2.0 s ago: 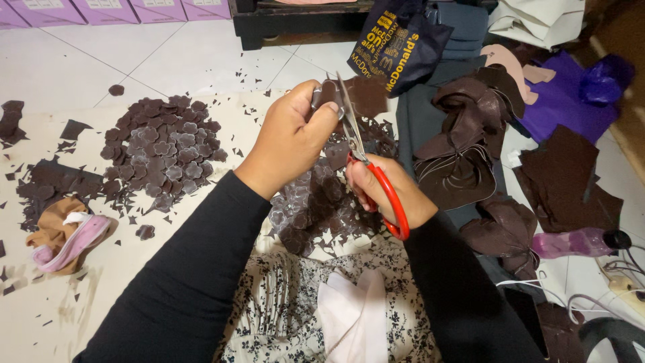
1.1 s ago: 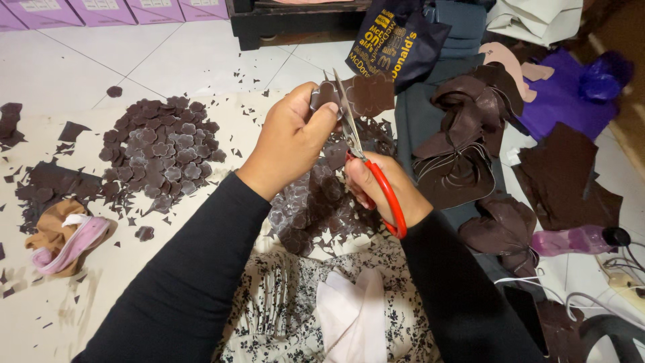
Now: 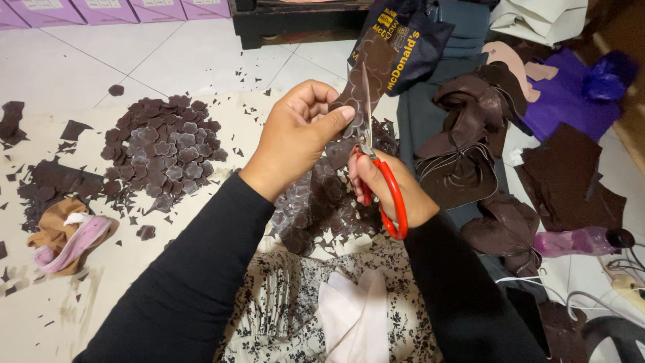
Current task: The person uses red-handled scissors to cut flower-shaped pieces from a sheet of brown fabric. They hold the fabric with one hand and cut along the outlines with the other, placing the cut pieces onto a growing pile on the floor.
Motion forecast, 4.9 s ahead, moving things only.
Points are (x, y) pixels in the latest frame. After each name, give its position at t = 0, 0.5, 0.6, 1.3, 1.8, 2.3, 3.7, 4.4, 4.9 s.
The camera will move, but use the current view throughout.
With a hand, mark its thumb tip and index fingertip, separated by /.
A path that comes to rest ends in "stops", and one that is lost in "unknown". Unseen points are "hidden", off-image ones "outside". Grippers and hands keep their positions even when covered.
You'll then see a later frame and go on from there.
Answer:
brown fabric strip with flower outlines: (366, 83) (368, 86) (367, 87) (358, 81) (360, 89) (364, 86) (376, 104) (373, 106) (374, 100)
left hand: (348, 112)/(343, 107) (346, 110)/(344, 106) (346, 111)/(343, 106) (340, 105)/(340, 102) (333, 102)/(335, 103) (336, 103)/(336, 100) (340, 101)/(342, 107) (338, 98)/(340, 104) (336, 97)/(339, 103)
right hand: (362, 157)/(354, 179) (364, 158)/(354, 184) (364, 159)/(354, 185) (362, 156)/(361, 184) (358, 160)/(368, 188) (354, 157)/(363, 183) (357, 149)/(350, 178) (354, 150)/(350, 178) (355, 148)/(355, 178)

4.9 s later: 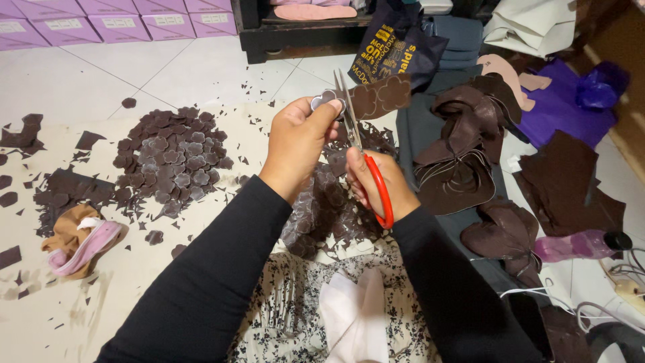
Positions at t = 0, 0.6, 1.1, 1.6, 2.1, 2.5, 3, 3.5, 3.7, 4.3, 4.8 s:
brown fabric strip with flower outlines: (367, 100) (367, 136) stops
brown fabric flower cutout: hidden (320, 102) (329, 102) (324, 101) (320, 98) (320, 100) (324, 107) (325, 107) (324, 107) (333, 114) (339, 118)
left hand: (336, 104)/(339, 110) (331, 106)/(333, 108) (336, 111)/(340, 117) (331, 109)/(337, 114) (326, 104)/(331, 112) (326, 106)/(332, 112) (330, 113)/(334, 121) (331, 114)/(336, 124) (332, 113)/(335, 119) (336, 111)/(334, 110) (340, 115)/(332, 113)

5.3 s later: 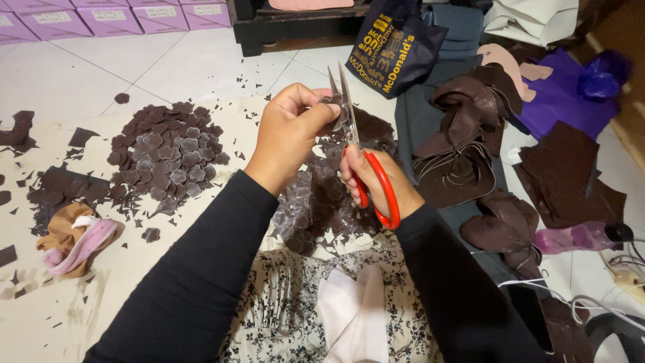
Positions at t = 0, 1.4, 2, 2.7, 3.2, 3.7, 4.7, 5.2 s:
red-handled scissors: (358, 147) (360, 144) (362, 144) (359, 147) (364, 144) (368, 148) (405, 120) (411, 118)
brown fabric strip with flower outlines: (370, 124) (370, 124) (370, 124) (370, 124) (370, 124) (363, 132) (353, 145) (356, 126)
brown fabric flower cutout: (336, 110) (339, 109) (341, 109) (338, 113) (316, 107) (346, 126) hidden hidden
left hand: (332, 108)/(322, 109) (333, 101)/(324, 105) (334, 104)/(325, 106) (333, 106)/(323, 109) (312, 97)/(304, 101) (343, 114)/(339, 120) (337, 100)/(334, 99) (351, 125)/(354, 124)
right hand: (353, 146)/(348, 178) (357, 146)/(351, 174) (358, 146)/(352, 174) (359, 151)/(348, 177) (360, 149)/(356, 171) (339, 158)/(354, 142) (372, 140)/(385, 135) (375, 134)/(379, 139)

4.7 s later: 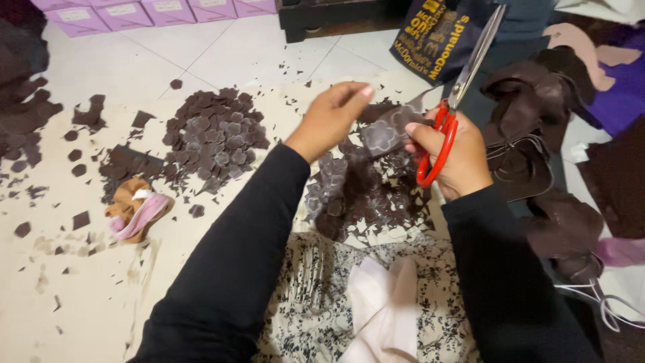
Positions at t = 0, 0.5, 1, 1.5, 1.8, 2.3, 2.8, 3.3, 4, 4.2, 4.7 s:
red-handled scissors: (450, 107) (457, 105) (402, 136) (394, 136) (405, 130) (403, 128) (392, 135) (399, 129) (399, 130) (398, 130) (393, 135)
brown fabric strip with flower outlines: (391, 129) (391, 114) (368, 88) (362, 91) (360, 73) (351, 69) (350, 69) (362, 77) stops
left hand: (378, 85)/(375, 84) (391, 112)/(394, 111) (358, 88)/(369, 82) (365, 90)/(371, 83) (361, 75)/(369, 66) (355, 81)/(356, 59) (352, 68)/(357, 67) (369, 80)/(370, 79) (372, 80)/(373, 78) (371, 81)/(372, 80) (370, 82)/(367, 77)
right hand: (412, 127)/(427, 123) (416, 121)/(420, 127) (379, 152)/(388, 153) (371, 166)/(387, 155) (383, 149)/(390, 142) (389, 139)/(389, 141) (390, 141)/(378, 156) (401, 131)/(383, 154) (400, 130)/(384, 157) (398, 131)/(381, 157) (380, 146)/(380, 161)

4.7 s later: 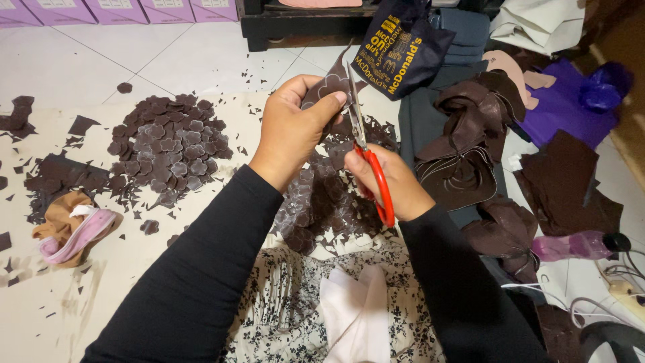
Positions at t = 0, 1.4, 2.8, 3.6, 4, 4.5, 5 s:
left hand: (342, 96)/(339, 91) (342, 97)/(341, 96) (342, 99)/(340, 99) (341, 100)/(341, 100) stops
right hand: (351, 158)/(350, 172) (338, 168)/(347, 171) (336, 170)/(345, 174) stops

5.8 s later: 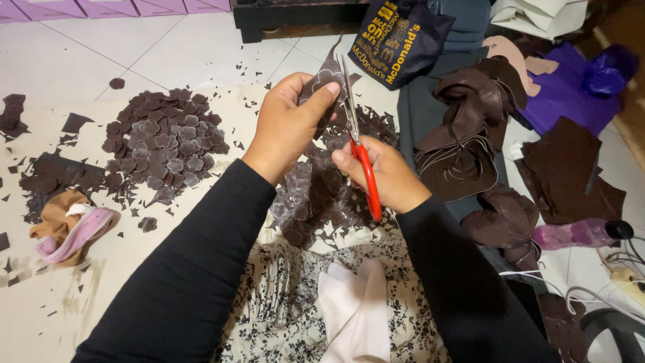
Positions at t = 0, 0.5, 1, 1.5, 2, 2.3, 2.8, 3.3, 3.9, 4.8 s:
red-handled scissors: (357, 141) (361, 141) (362, 137) (365, 137) (364, 141) (365, 143) (363, 145) (370, 136) (364, 138) (364, 138)
brown fabric strip with flower outlines: (326, 87) (327, 85) (325, 79) (323, 78) (326, 89) (320, 90) (320, 93) (339, 114) (337, 113) (337, 110)
left hand: (334, 88)/(335, 89) (334, 84)/(334, 88) (332, 77)/(335, 83) (333, 77)/(331, 76) (335, 89)/(332, 82) (331, 89)/(326, 80) (329, 88)/(326, 86) (343, 96)/(338, 102) (340, 87)/(343, 93) (337, 83)/(342, 86)
right hand: (338, 154)/(344, 163) (356, 143)/(342, 162) (359, 137)/(352, 166) (359, 142)/(356, 167) (359, 145)/(355, 169) (356, 145)/(362, 169) (352, 147)/(355, 168) (363, 138)/(356, 164) stops

